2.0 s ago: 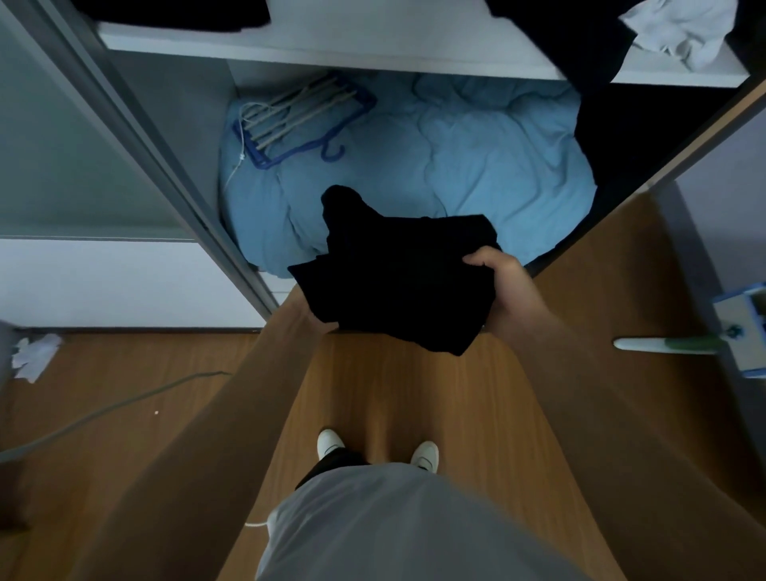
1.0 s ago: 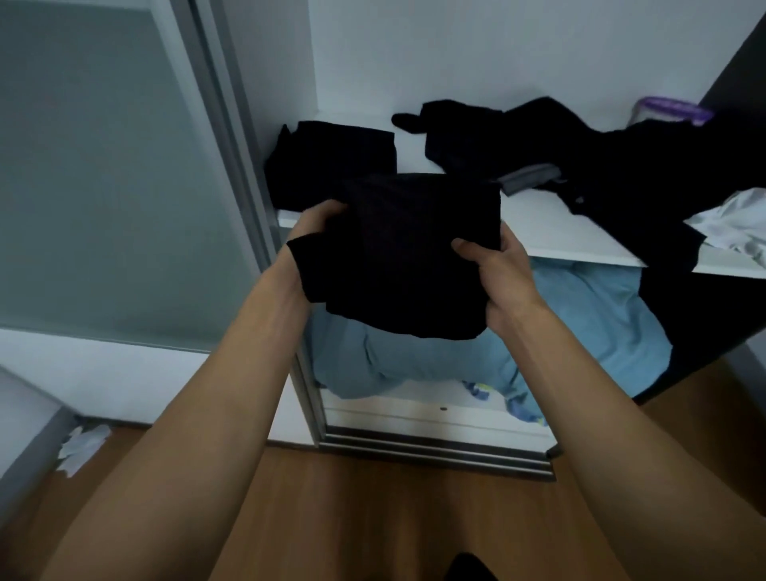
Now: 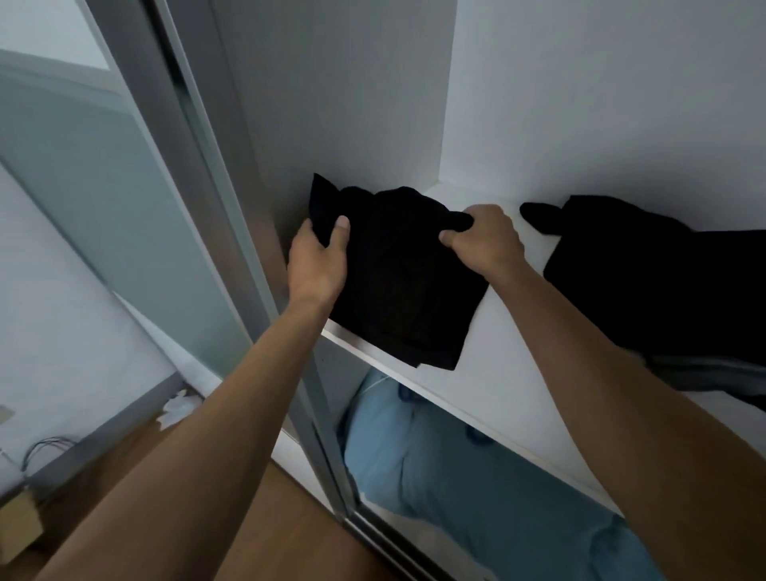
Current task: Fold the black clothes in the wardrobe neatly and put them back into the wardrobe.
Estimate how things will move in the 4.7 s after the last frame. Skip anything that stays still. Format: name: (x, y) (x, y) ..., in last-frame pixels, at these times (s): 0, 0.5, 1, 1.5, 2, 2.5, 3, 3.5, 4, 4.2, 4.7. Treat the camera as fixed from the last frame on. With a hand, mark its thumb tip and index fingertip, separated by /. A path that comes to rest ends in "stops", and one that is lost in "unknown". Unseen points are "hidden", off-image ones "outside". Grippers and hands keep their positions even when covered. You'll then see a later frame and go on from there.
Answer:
folded black garment: (397, 252) (422, 242) (398, 258) (376, 267) stops
black long-sleeved top: (670, 281) (670, 281) (670, 281) (670, 281) (742, 277) outside hidden hidden outside outside outside
left hand: (343, 216)/(332, 218) (381, 198)/(356, 163) (389, 253)/(376, 225) (555, 257)/(553, 239) (654, 314)/(632, 293) (758, 244)/(717, 271) (709, 361)/(654, 392) (525, 315)/(543, 318) (401, 579)/(405, 579) outside outside
right hand: (441, 232)/(455, 238) (463, 226)/(465, 228) (412, 235)/(423, 217) (658, 244)/(636, 232) outside outside outside outside outside outside outside

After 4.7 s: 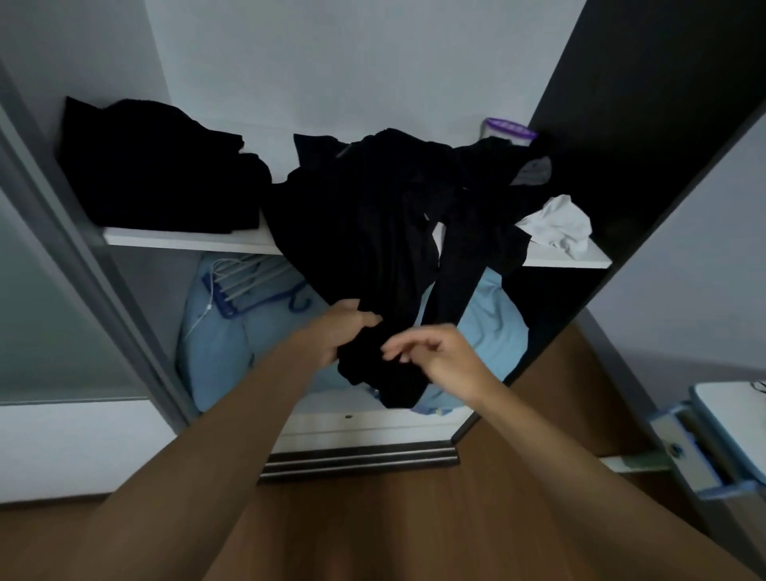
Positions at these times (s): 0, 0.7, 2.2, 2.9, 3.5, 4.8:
black long-sleeved top: (377, 264) (381, 339) (406, 463) (417, 460) (367, 406) (375, 358)
left hand: (379, 323)/(385, 318) (369, 412)/(362, 427) (375, 423)/(374, 376) (386, 430)/(390, 432) (332, 338)/(341, 331) (340, 307)/(323, 301)
right hand: (410, 349)/(382, 345) (408, 385)/(401, 370) (413, 411)/(400, 403) (435, 400)/(425, 390) (429, 402)/(445, 419) (457, 302)/(466, 305)

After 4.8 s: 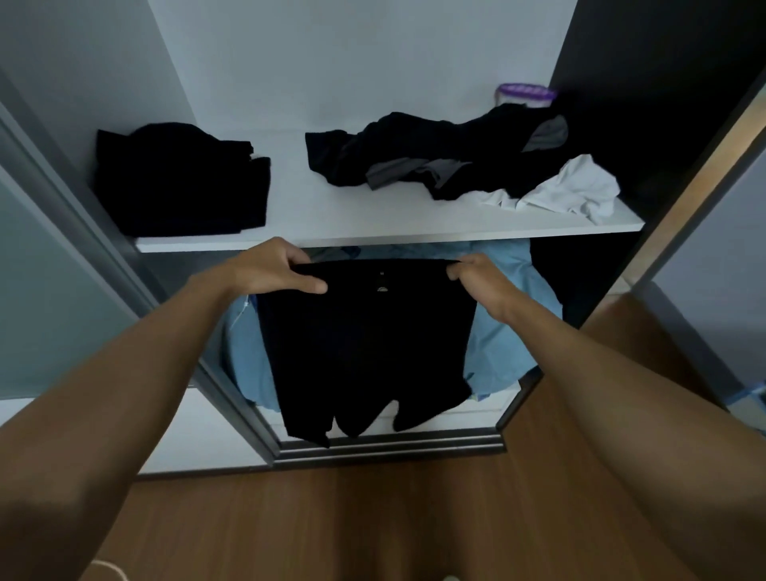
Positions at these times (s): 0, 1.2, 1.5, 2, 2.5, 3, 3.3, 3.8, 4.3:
black long-sleeved top: (369, 338) (395, 362) (392, 367) (375, 361) (380, 375) (390, 387) (390, 385) (368, 404) (349, 374)
left hand: (327, 290)/(315, 286) (388, 272)/(397, 282) (386, 276)/(388, 285) (377, 291)/(397, 273) (368, 288)/(368, 276) (367, 319)/(375, 316) (352, 352)/(346, 355) (317, 346)/(327, 347) (318, 322)/(325, 325)
right hand: (449, 278)/(455, 280) (397, 269)/(390, 279) (392, 275)/(388, 288) (398, 268)/(396, 273) (381, 285)/(383, 276) (381, 300)/(394, 311) (356, 306)/(366, 319) (381, 331)/(361, 329) (391, 315)/(401, 326)

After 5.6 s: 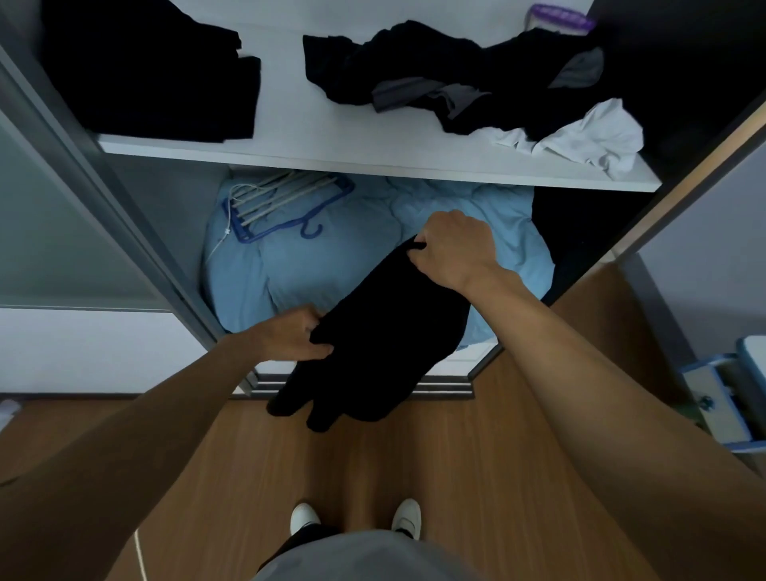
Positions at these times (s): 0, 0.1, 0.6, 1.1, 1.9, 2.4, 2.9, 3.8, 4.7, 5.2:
black long-sleeved top: (385, 335) (383, 326) (386, 312) (379, 330) (365, 323) (366, 343) (370, 367) (360, 354) (370, 349) (358, 347)
left hand: (328, 348)/(305, 354) (327, 355)/(299, 357) (308, 317)/(299, 331) (303, 331)/(298, 333) (257, 306)/(249, 316) (253, 313)/(237, 312) (265, 304)/(270, 292) (335, 334)/(345, 339) (346, 279)/(365, 286) (325, 291)/(337, 304)
right hand: (413, 243)/(429, 251) (411, 238)/(428, 254) (421, 228)/(436, 241) (451, 246)/(460, 243) (435, 265)/(410, 237) (422, 284)/(407, 297) (370, 355)/(374, 349) (349, 300)/(335, 296) (401, 304)/(385, 320) (409, 284)/(405, 288)

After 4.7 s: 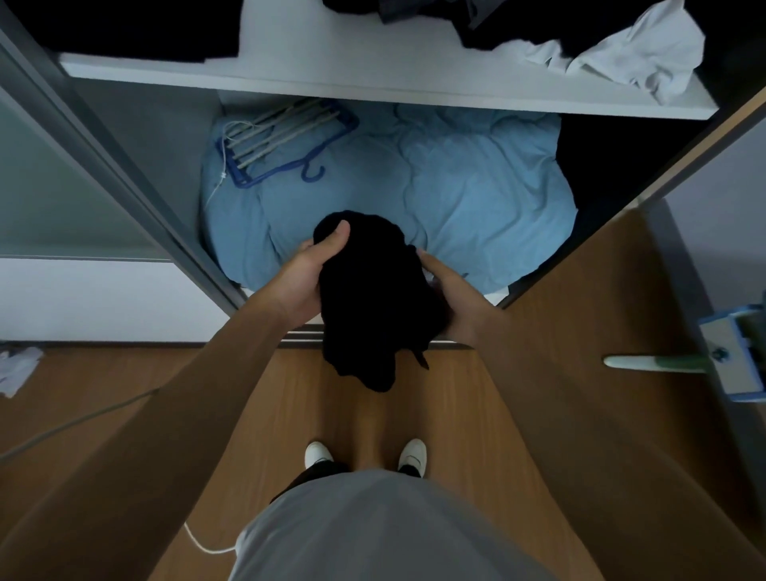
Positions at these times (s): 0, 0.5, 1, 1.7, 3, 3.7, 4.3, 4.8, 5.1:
black long-sleeved top: (377, 300) (363, 297) (361, 317) (369, 312) (367, 313) (365, 299) (373, 290) (375, 270) (383, 281)
left hand: (349, 222)/(371, 231) (327, 236)/(340, 251) (320, 231)/(338, 248) (340, 256)/(357, 259) (294, 249)/(305, 239) (315, 257)/(335, 231) (310, 261)/(326, 223) (310, 244)/(323, 177) (324, 218)/(332, 188)
right hand: (410, 251)/(392, 269) (420, 229)/(415, 234) (418, 249)/(407, 251) (379, 265)/(377, 262) (444, 248)/(434, 242) (442, 270)/(454, 264) (446, 267)/(464, 268) (449, 248)/(457, 236) (456, 249)/(427, 229)

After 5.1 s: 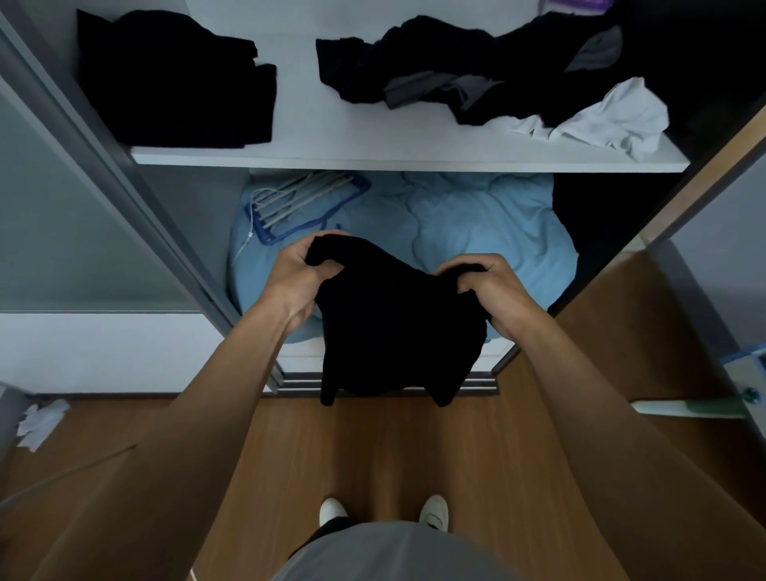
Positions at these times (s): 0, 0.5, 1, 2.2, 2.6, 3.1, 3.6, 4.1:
black long-sleeved top: (395, 323) (392, 313) (379, 369) (250, 239) (168, 64) outside (188, 54) (206, 56)
crumpled black garment: (467, 53) (467, 53) (467, 53) (467, 53) (467, 53) (467, 53) (467, 53) outside
left hand: (342, 270)/(349, 244) (320, 237)/(344, 256) (357, 317)/(367, 322) (181, 217)/(188, 190) (96, 54)/(94, 52) outside (181, 70)/(161, 63) (366, 62)/(348, 46)
right hand: (460, 292)/(432, 276) (447, 264)/(436, 260) (475, 288)/(437, 311) (348, 201)/(337, 186) outside outside (175, 51)/(160, 44) (430, 45)/(433, 32)

